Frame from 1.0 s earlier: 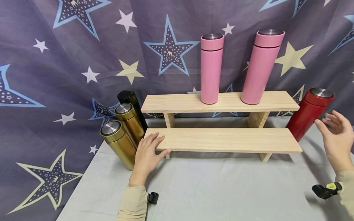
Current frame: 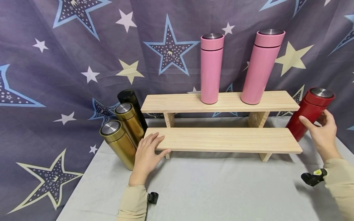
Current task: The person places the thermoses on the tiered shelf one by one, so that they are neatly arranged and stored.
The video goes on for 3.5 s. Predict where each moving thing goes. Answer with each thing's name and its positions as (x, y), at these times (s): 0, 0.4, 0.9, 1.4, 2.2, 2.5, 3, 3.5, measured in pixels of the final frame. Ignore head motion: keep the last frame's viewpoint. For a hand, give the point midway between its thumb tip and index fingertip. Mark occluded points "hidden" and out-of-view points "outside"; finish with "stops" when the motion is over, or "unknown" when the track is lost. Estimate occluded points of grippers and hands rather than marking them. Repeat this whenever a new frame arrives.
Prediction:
red thermos: (308, 114) (308, 114) (309, 114) (314, 117) (331, 120) (335, 119) (335, 118) (332, 118)
right hand: (305, 112) (302, 112) (303, 112) (309, 114) (329, 117) (333, 115) (337, 112) (336, 111)

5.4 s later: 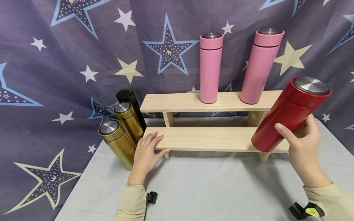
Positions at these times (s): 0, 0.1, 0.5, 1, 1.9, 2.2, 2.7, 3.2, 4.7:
red thermos: hidden hidden (266, 114) (245, 113) (212, 115) (204, 114) (195, 109) (189, 100) (177, 73)

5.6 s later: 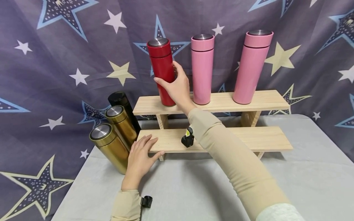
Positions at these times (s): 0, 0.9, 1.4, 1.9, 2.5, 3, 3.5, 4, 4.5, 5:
right hand: (160, 69) (160, 70) (160, 70) (164, 74) (172, 83) (189, 100) (206, 112) (226, 119) (243, 123) (262, 122)

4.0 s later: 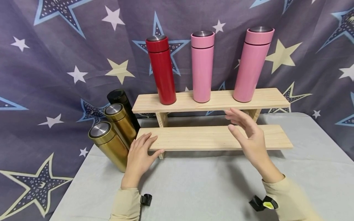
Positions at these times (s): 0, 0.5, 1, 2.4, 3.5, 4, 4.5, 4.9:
right hand: (226, 117) (243, 122) (262, 120) (279, 124) (275, 131) stops

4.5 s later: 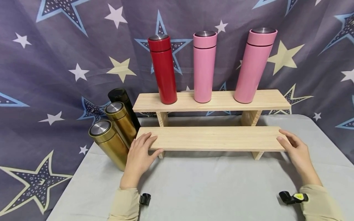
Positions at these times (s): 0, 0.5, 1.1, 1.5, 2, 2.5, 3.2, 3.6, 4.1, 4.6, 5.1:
left hand: (157, 143) (158, 141) (148, 147) (130, 159) (107, 161) (101, 154) (108, 148) (108, 146) (111, 147) stops

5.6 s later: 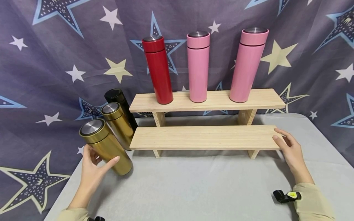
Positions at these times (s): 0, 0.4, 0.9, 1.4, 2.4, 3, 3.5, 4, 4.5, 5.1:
gold thermos: (107, 147) (109, 145) (122, 141) (135, 141) (173, 136) (192, 132) (209, 128) (222, 122) (232, 116) (243, 110)
left hand: (106, 148) (109, 146) (121, 142) (134, 142) (170, 136) (189, 132) (205, 128) (218, 123) (228, 118) (239, 111)

